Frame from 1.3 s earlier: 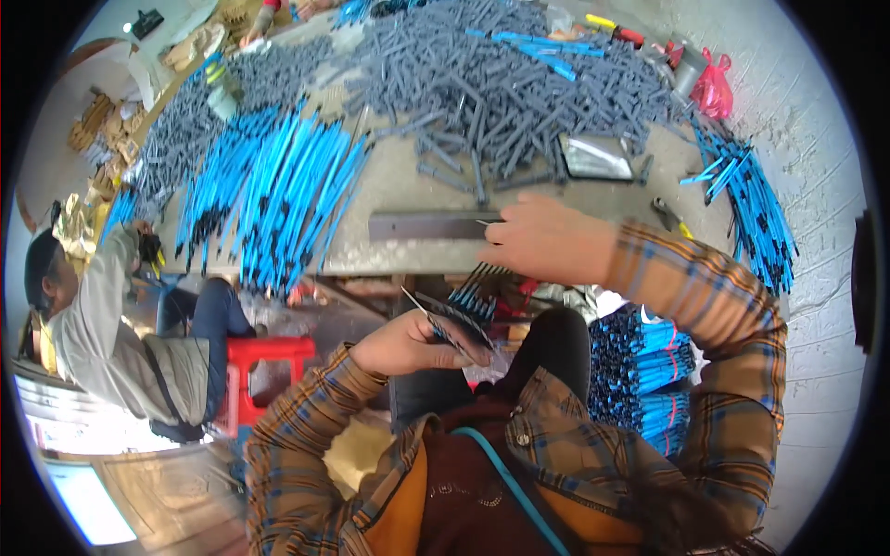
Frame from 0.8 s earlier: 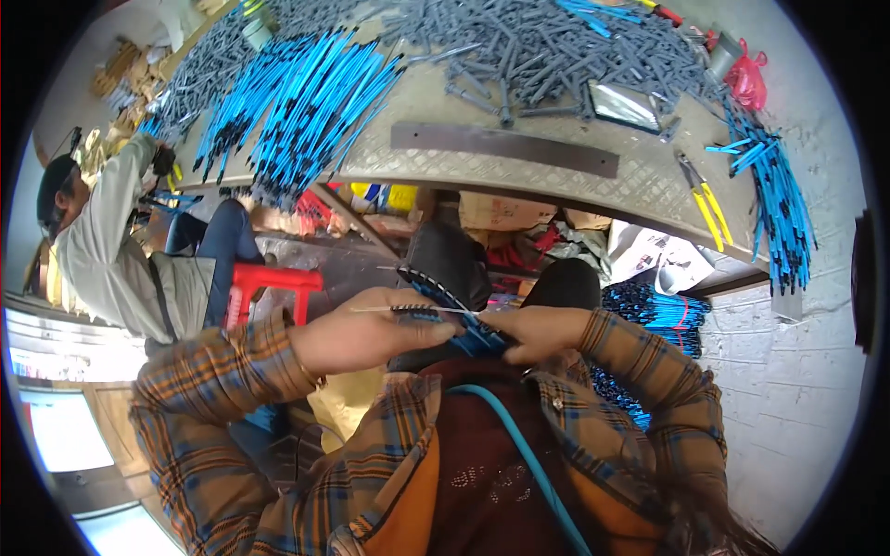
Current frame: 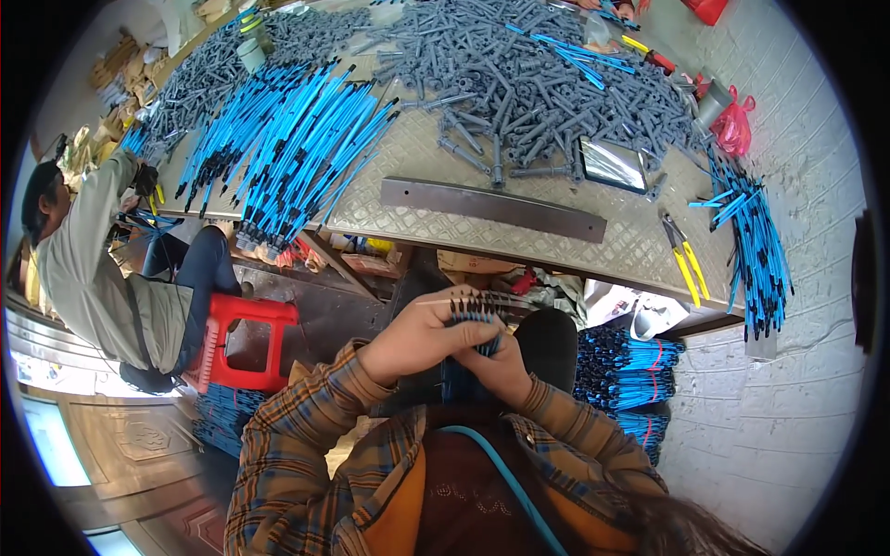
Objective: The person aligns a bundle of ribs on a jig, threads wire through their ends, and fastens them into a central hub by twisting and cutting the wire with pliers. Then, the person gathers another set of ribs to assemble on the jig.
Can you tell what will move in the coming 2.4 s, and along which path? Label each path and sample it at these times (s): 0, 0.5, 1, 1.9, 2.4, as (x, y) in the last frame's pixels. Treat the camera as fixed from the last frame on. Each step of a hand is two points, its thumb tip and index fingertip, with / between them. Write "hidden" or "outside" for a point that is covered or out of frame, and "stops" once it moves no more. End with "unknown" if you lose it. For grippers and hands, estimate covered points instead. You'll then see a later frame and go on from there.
bundle of blue ribs threaded with wire: (474, 334) (456, 313) (464, 313) (476, 318) (484, 318)
left hand: (488, 340)/(501, 317) (448, 307)/(442, 269) (429, 259)/(432, 248) (442, 168)/(442, 154) (465, 83)/(457, 77)
right hand: (453, 351)/(455, 339) (444, 321)/(442, 323) (450, 312)/(445, 317) (462, 313)/(455, 320) (470, 317)/(464, 321)

